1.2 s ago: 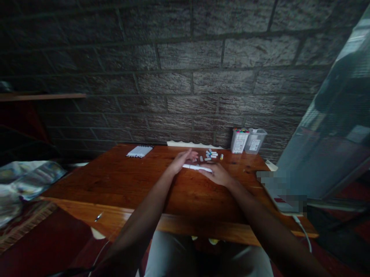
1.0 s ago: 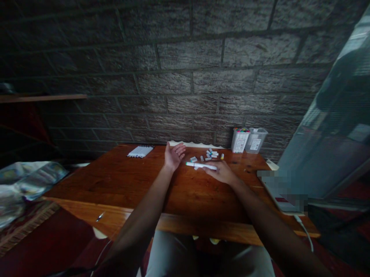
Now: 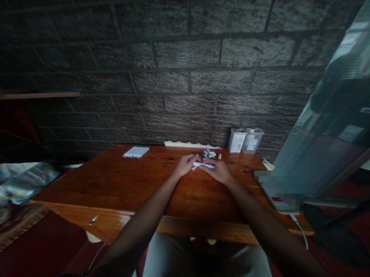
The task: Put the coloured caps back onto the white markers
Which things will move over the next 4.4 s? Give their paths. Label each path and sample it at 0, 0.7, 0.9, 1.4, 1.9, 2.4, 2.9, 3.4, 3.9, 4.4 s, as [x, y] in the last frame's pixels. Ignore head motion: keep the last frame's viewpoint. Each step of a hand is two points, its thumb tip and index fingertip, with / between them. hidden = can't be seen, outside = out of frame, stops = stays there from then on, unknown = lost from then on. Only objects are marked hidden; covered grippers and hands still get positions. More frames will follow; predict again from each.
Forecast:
white marker with green ends: [204, 165] [213, 150] [221, 149] [222, 149] [226, 147] [223, 149] [230, 157] [232, 155] [228, 151] [219, 153]
green-tipped marker cap: [195, 164] [209, 142] [220, 139] [221, 137] [226, 137] [222, 138] [232, 148] [236, 148] [228, 143] [231, 148]
left hand: [199, 155]/[200, 160] [185, 145]/[192, 152] [185, 145]/[192, 152] [185, 146]/[192, 153] [186, 146]/[192, 153] [187, 146]/[192, 153] [189, 148]/[193, 154] [190, 150]/[194, 156] stops
right hand: [202, 167]/[200, 165] [214, 152]/[210, 157] [223, 147]/[217, 153] [222, 147]/[218, 153] [224, 148]/[222, 152] [225, 147]/[218, 148] [223, 151]/[226, 160] [224, 153]/[226, 159] [224, 152]/[225, 158] [224, 150]/[222, 150]

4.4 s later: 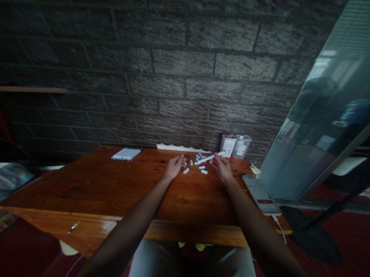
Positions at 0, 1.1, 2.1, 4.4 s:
bunch of uncapped white markers: [126, 155] [126, 155] [126, 155] [175, 161]
left hand: [184, 155]/[187, 161] [185, 156]/[187, 162] [174, 158]/[173, 157] [174, 157]/[171, 156]
right hand: [215, 155]/[213, 155] [238, 130]/[240, 123] [214, 160]/[215, 169] [212, 161]/[211, 170]

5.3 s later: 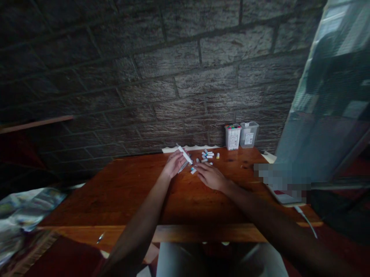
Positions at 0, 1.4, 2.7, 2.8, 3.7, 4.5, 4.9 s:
white marker with purple ends: [184, 154] [184, 157] [184, 158] [185, 157] [190, 155] [191, 162] [192, 163]
left hand: [184, 154]/[185, 151] [181, 157]/[179, 153] [179, 158]/[179, 152] [179, 158]/[179, 151] [184, 159]/[184, 154] [186, 160]/[188, 155] [190, 163]/[191, 157]
right hand: [202, 173]/[195, 168] [203, 169]/[203, 164] [205, 164]/[205, 160] [205, 165]/[204, 160] [203, 169]/[202, 165] [202, 172]/[200, 169] [202, 174]/[200, 172]

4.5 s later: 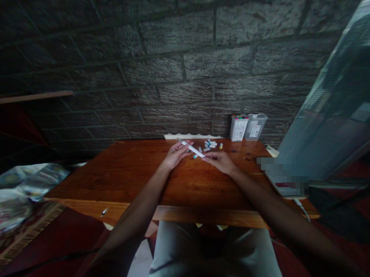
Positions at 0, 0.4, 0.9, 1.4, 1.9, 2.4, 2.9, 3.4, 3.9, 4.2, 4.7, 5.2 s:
white marker with purple ends: [193, 148] [193, 150] [195, 151] [193, 149] [186, 144] [187, 146] [191, 148] [193, 150] [197, 153] [200, 152] [199, 151] [198, 150]
left hand: [189, 147]/[190, 142] [192, 150]/[193, 144] [194, 152]/[196, 145] [192, 149]/[194, 144] [185, 144]/[186, 139] [185, 145]/[186, 139] [191, 149]/[192, 144] [193, 150]/[194, 143] [199, 156]/[200, 149] [202, 161]/[202, 157] stops
right hand: [203, 159]/[201, 157] [203, 162]/[201, 159] [203, 162]/[202, 161] [204, 161]/[205, 159] [205, 159]/[205, 157] [203, 161]/[201, 157] [202, 161]/[200, 159] [202, 163]/[199, 161] [215, 152]/[213, 152] [212, 158]/[212, 158] [212, 153]/[210, 148] [216, 149]/[213, 144]

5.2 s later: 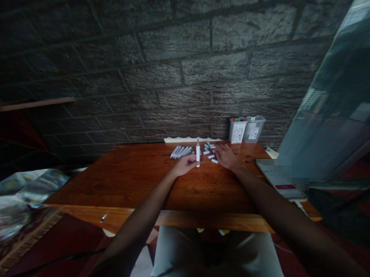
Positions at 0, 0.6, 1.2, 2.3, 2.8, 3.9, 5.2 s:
white marker with purple ends: [198, 153] [199, 153] [204, 155] [198, 154] [197, 154] [203, 159] [218, 152]
purple-tipped marker cap: [198, 164] [196, 161] [198, 162] [187, 155] [185, 150] [194, 156] [218, 164]
purple-tipped marker cap: hidden hidden [218, 144] [212, 153] [209, 158] [213, 162] [218, 140]
left hand: [201, 164]/[201, 162] [199, 163]/[199, 159] [200, 166]/[201, 161] [195, 157]/[194, 153] [193, 151]/[191, 148] [192, 152]/[199, 153] [189, 147]/[194, 150]
right hand: [215, 152]/[212, 146] [220, 151]/[218, 150] [218, 145]/[219, 142] [215, 153]/[216, 156] [209, 161]/[206, 159] [203, 163]/[202, 165] [220, 143]/[214, 153]

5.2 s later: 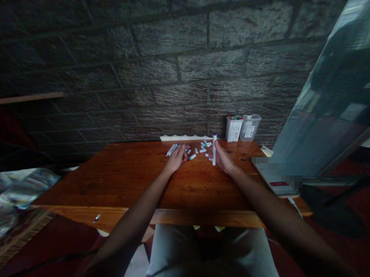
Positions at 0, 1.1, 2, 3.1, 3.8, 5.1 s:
white marker with purple ends: [214, 151] [225, 154] [236, 125] hidden hidden hidden
purple-tipped marker cap: [214, 162] [222, 163] [223, 121] hidden hidden hidden
purple-tipped marker cap: [214, 138] [228, 145] [247, 130] hidden hidden hidden
left hand: [185, 146]/[190, 148] [185, 147]/[191, 149] [185, 147]/[190, 150] [188, 151]/[193, 155] stops
right hand: [216, 141]/[210, 151] [231, 135]/[228, 151] [238, 125]/[237, 125] [237, 114]/[236, 117] [234, 115]/[234, 117] [240, 113]/[238, 114]

